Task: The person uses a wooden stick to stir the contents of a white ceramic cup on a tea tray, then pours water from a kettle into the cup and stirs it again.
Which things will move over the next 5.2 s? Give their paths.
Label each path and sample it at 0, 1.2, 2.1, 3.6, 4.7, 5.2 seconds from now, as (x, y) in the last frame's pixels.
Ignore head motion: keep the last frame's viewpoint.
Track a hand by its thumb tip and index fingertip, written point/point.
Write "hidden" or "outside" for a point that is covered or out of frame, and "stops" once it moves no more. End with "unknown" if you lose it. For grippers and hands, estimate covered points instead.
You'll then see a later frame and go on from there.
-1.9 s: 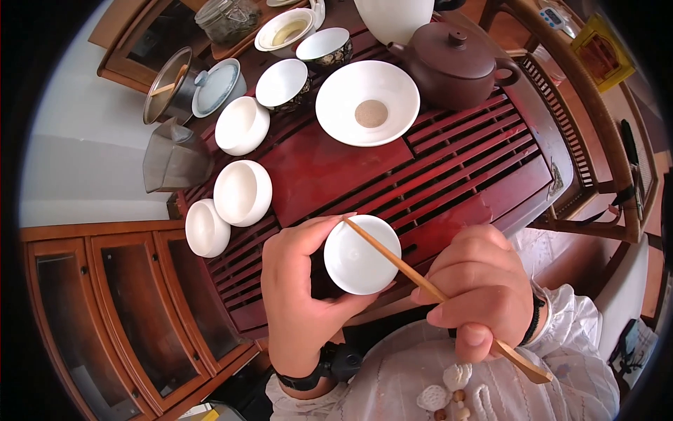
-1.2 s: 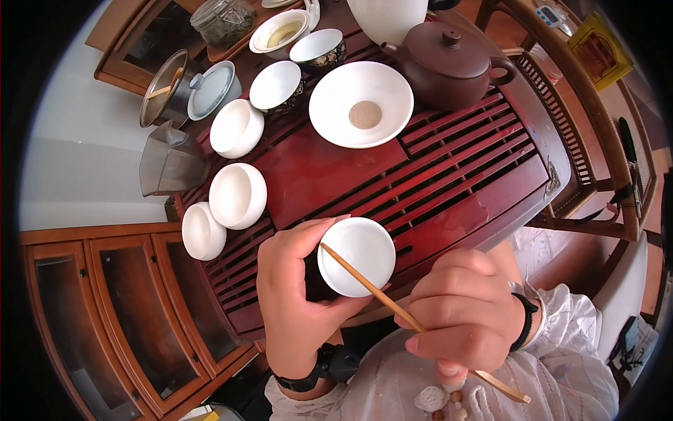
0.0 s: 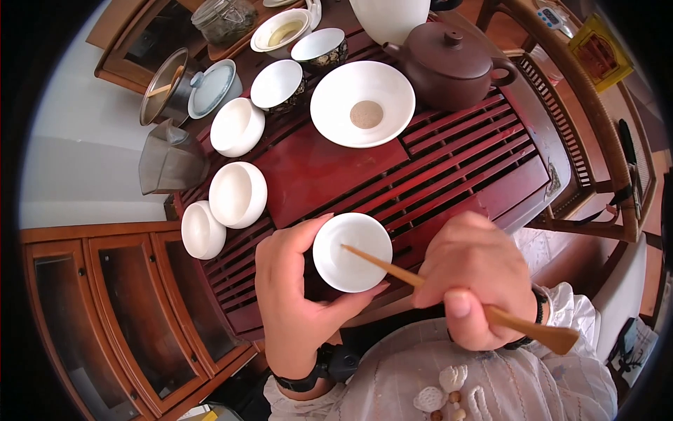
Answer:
small white teacup with dark patterned exterior: (352, 253) (356, 255) (365, 255) (368, 256) (371, 261) (371, 263)
long wooden tea stick: (454, 296) (461, 292) (504, 251) (453, 286) (496, 240) (495, 219)
left hand: (374, 282)/(327, 223) (370, 279)/(332, 223) (363, 283)/(339, 220) (367, 290)/(340, 220) (371, 289)/(347, 223) (372, 291)/(348, 219)
right hand: (426, 303)/(426, 297) (455, 315)/(441, 297) (538, 253)/(512, 248) (433, 326)/(434, 287) (546, 252)/(504, 241) (547, 226)/(506, 217)

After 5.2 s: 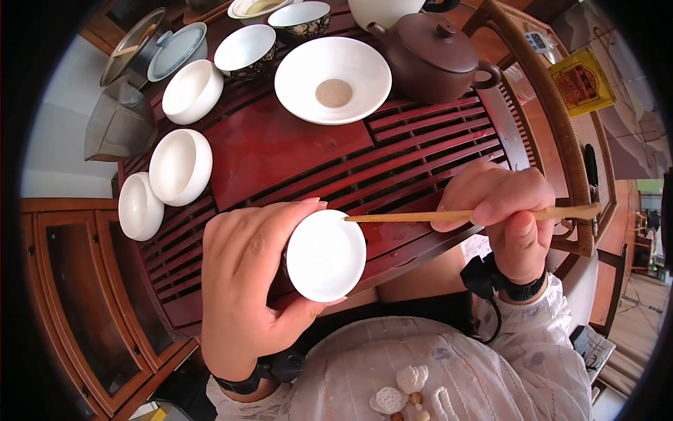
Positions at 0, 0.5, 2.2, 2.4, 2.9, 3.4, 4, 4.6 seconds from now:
long wooden tea stick: (473, 216) (484, 209) (477, 213) (479, 213) (480, 214) (481, 213) (454, 283) (477, 217)
left hand: (323, 288)/(303, 203) (344, 295)/(318, 208) unknown
right hand: (532, 227)/(483, 215) (538, 213)/(494, 209) (534, 219)/(488, 216) (535, 218)/(489, 214) (535, 216)/(491, 213) (536, 214)/(490, 213) (461, 315)/(434, 290) (533, 220)/(486, 216)

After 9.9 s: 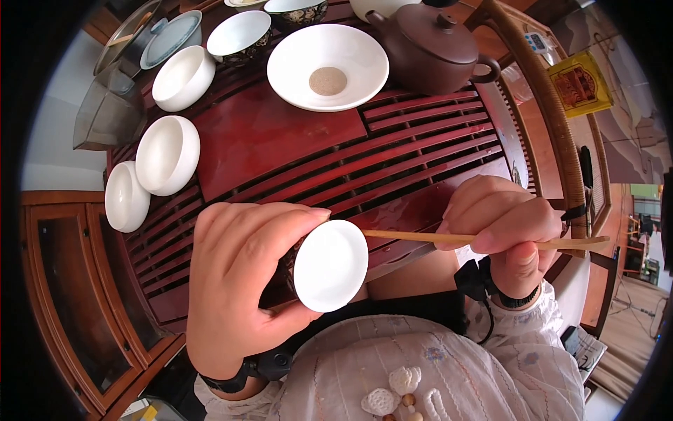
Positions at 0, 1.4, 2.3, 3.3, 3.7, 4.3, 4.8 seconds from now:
small white teacup with dark patterned exterior: (328, 265) (328, 269) (327, 273) (321, 269) (313, 271) (320, 261) (324, 262)
long wooden tea stick: (486, 241) (477, 289) (469, 318) (417, 333) (412, 327) (448, 324) (476, 290)
left hand: (316, 288)/(321, 215) (323, 282)/(320, 211) (324, 283)/(323, 220) (328, 282)/(319, 212) (313, 288)/(319, 207) (334, 284)/(310, 205) (317, 280)/(308, 212)
right hand: (535, 265)/(483, 241) (508, 331)/(475, 292) (501, 353)/(468, 321) (391, 361)/(393, 330) (376, 353)/(384, 323) (450, 363)/(431, 328) (515, 326)/(478, 296)

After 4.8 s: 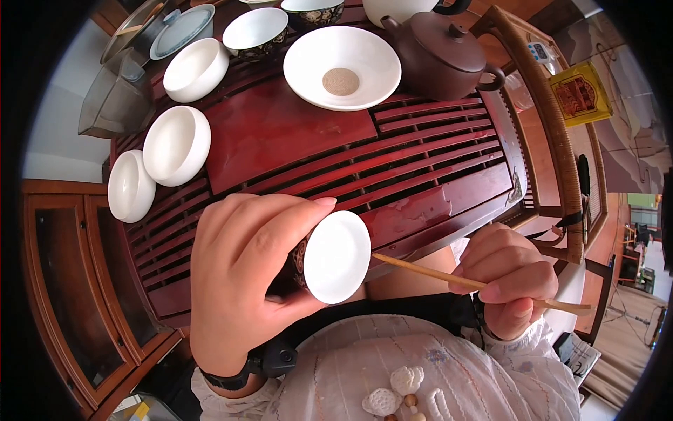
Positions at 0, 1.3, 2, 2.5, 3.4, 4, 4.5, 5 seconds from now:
long wooden tea stick: (481, 285) (483, 268) (486, 274) (488, 269) (490, 261) (490, 255) (490, 240) (488, 242)
right hand: (518, 320)/(483, 291) (520, 300)/(482, 279) (518, 299)/(480, 278) (522, 291)/(482, 273) (518, 281)/(486, 265) (528, 273)/(487, 261) (535, 258)/(493, 245) (542, 244)/(499, 242)

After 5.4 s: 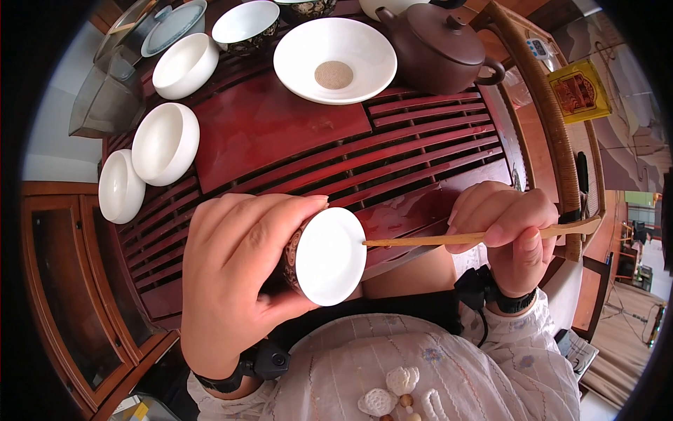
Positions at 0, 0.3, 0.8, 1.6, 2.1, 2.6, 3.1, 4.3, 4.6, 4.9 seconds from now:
long wooden tea stick: (484, 240) (482, 239) (481, 235) (480, 226) (479, 225) (481, 232) (481, 237) (483, 235) (477, 224) (470, 235)

